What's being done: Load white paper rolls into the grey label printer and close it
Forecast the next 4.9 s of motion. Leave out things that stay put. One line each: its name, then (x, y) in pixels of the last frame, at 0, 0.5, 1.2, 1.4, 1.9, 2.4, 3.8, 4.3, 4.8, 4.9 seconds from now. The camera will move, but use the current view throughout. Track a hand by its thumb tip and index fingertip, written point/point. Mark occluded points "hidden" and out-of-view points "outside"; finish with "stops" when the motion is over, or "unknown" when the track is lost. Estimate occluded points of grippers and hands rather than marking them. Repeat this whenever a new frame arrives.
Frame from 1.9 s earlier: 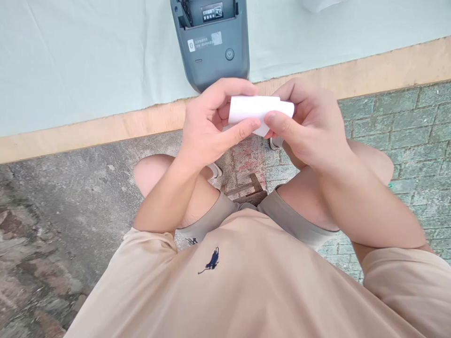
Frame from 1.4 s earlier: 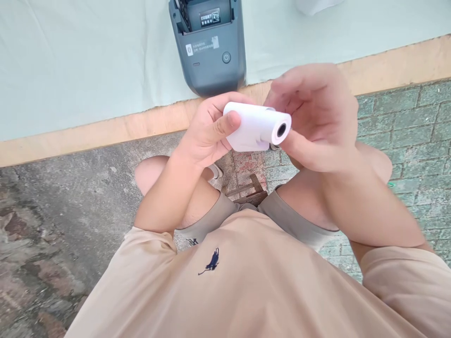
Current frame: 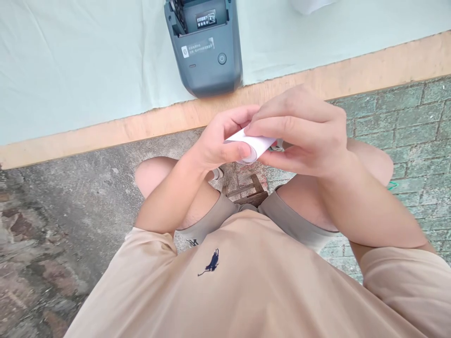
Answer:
white paper roll with narrow core: (252, 144) (263, 126) (222, 99) (213, 89) (240, 117) (251, 116) (253, 115) (324, 75) (328, 89) (307, 104)
left hand: (256, 145)/(279, 127) (253, 136)/(254, 114) (229, 118)/(221, 87) (217, 110)/(200, 78) (241, 140)/(242, 114) (251, 130)/(247, 108) (254, 130)/(250, 105) (235, 148)/(252, 130) (224, 167)/(240, 160) (226, 169)/(238, 154)
right hand: (255, 152)/(241, 138) (259, 139)/(257, 118) (257, 155)/(260, 120) (256, 169)/(260, 163) (273, 142)/(285, 118) (256, 135)/(255, 111) (254, 131)/(261, 113) (311, 102)/(329, 81) (309, 117)/(322, 104) (302, 122)/(310, 108)

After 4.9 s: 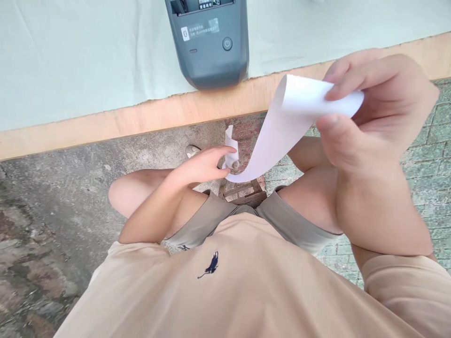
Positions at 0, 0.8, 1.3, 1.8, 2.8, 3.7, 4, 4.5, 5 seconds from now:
white paper roll with narrow core: (321, 99) (260, 101) (260, 106) (282, 94) (260, 109) (264, 113) (266, 110) (264, 114) (238, 88)
left hand: (226, 168)/(238, 153) (264, 111)/(260, 85) (262, 126)/(265, 91) (268, 145)/(268, 98) (262, 124)/(266, 105) (268, 133)/(273, 99) (271, 136)/(268, 99) (272, 133)/(267, 105) (245, 112)/(234, 86)
right hand: (315, 118)/(323, 103) (269, 117)/(266, 82) (272, 125)/(275, 104) (288, 113)/(295, 98) (271, 129)/(265, 98) (268, 126)/(273, 109) (270, 121)/(278, 104) (267, 130)/(268, 104) (282, 145)/(260, 132)

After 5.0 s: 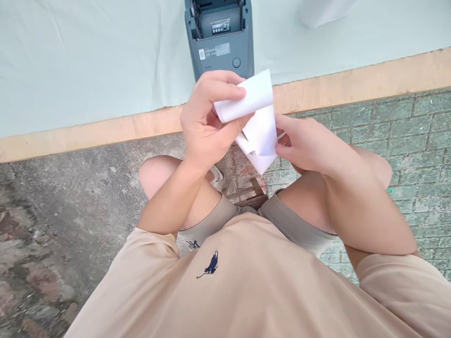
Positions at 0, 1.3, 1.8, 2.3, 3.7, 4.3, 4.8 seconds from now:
white paper roll with narrow core: (245, 97) (267, 118) (262, 111) (230, 93) (261, 124) (258, 122) (265, 122)
left hand: (252, 117)/(242, 95) (267, 130)/(268, 110) (265, 133)/(262, 109) (234, 125)/(226, 100) (267, 140)/(258, 126) (263, 146)/(257, 134) (265, 137)/(269, 112)
right hand: (283, 147)/(263, 136) (269, 128)/(271, 113) (266, 146)/(257, 118) unknown

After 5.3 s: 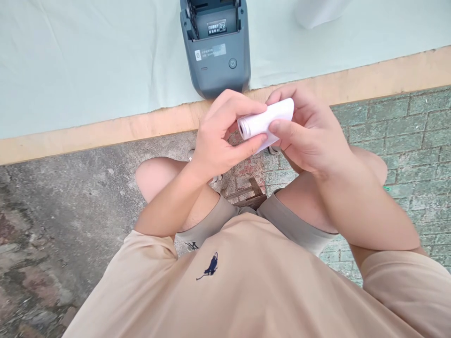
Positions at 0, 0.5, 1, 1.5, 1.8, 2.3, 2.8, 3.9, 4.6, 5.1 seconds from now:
white paper roll with narrow core: (266, 119) (252, 135) (264, 143) (266, 127) (259, 130) (255, 143) outside outside stops
left hand: (264, 148)/(265, 113) (254, 175)/(257, 102) (263, 175)/(271, 116) (276, 161)/(269, 94) (272, 148)/(263, 94) (271, 154)/(269, 99) (283, 161)/(290, 129) (278, 154)/(262, 147) unknown
right hand: (272, 124)/(269, 109) (265, 143)/(263, 118) (271, 138)/(274, 116) (273, 123)/(280, 101) (326, 70)/(281, 105) (257, 138)/(259, 113) outside unknown

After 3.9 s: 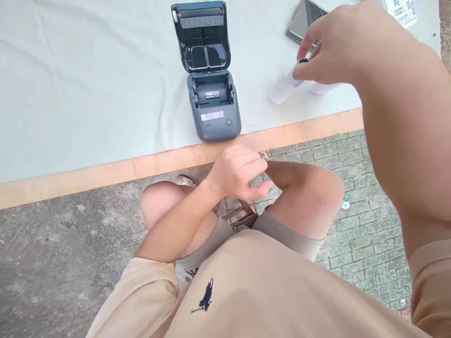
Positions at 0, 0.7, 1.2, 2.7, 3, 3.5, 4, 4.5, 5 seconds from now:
grey label printer: (213, 97) (213, 97) (213, 97) (213, 97) (213, 97) (218, 103) (221, 100) (227, 84) (228, 92)
white paper roll with wide black core: hidden (242, 113) (255, 93) (210, 97) (213, 103) (221, 121) (226, 129) (235, 127) (231, 100)
left hand: (269, 182)/(255, 177) (217, 100)/(220, 104) (261, 100)/(241, 81) (218, 119)/(217, 115) (185, 71)/(164, 30) (208, 95)/(197, 80) (213, 97)/(203, 81) (179, 76)/(221, 75) (197, 84)/(221, 89)

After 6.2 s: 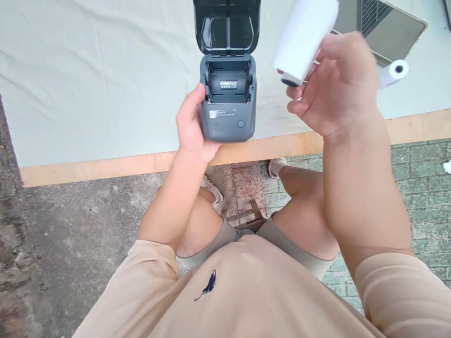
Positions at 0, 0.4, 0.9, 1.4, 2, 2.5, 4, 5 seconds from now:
grey label printer: (228, 88) (226, 86) (229, 82) (238, 83) (257, 101) (258, 102) (257, 109) (272, 115)
white paper roll with narrow core: (393, 73) (393, 73) (393, 73) (382, 58) (277, 83) (258, 87) (252, 101) (267, 146)
white paper roll with wide black core: (305, 39) (304, 54) (299, 74) stops
left hand: (204, 83)/(227, 82) (199, 82)/(224, 77) (202, 73)/(228, 75) (213, 72)/(237, 75) (246, 96)/(254, 90) (243, 91)/(258, 97) (243, 94)/(251, 104) (262, 143)/(260, 109)
right hand: (308, 55)/(296, 57) (292, 78)/(302, 56) (409, 82)/(443, 46) (352, 91)/(384, 48) (279, 99)/(269, 73) (275, 94)/(267, 83) (274, 98)/(273, 108) (294, 109)/(294, 82)

